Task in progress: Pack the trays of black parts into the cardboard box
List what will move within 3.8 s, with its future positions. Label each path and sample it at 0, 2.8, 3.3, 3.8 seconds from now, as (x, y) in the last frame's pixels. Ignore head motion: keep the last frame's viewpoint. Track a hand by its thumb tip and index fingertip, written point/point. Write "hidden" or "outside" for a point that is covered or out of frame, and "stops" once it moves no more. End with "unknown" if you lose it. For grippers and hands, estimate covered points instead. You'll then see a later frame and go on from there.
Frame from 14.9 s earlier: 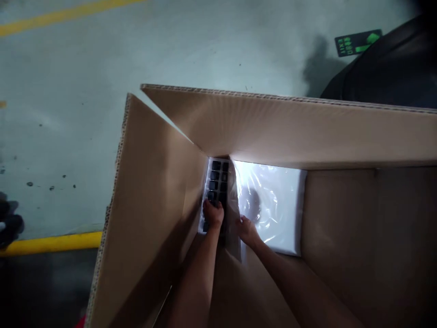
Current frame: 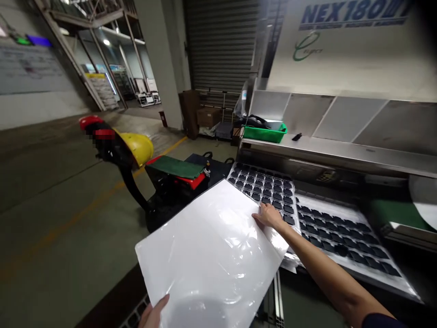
white plastic-wrapped sheet: (212, 260) outside outside outside
right hand: (253, 213)/(261, 204) (180, 315)/(182, 318) unknown

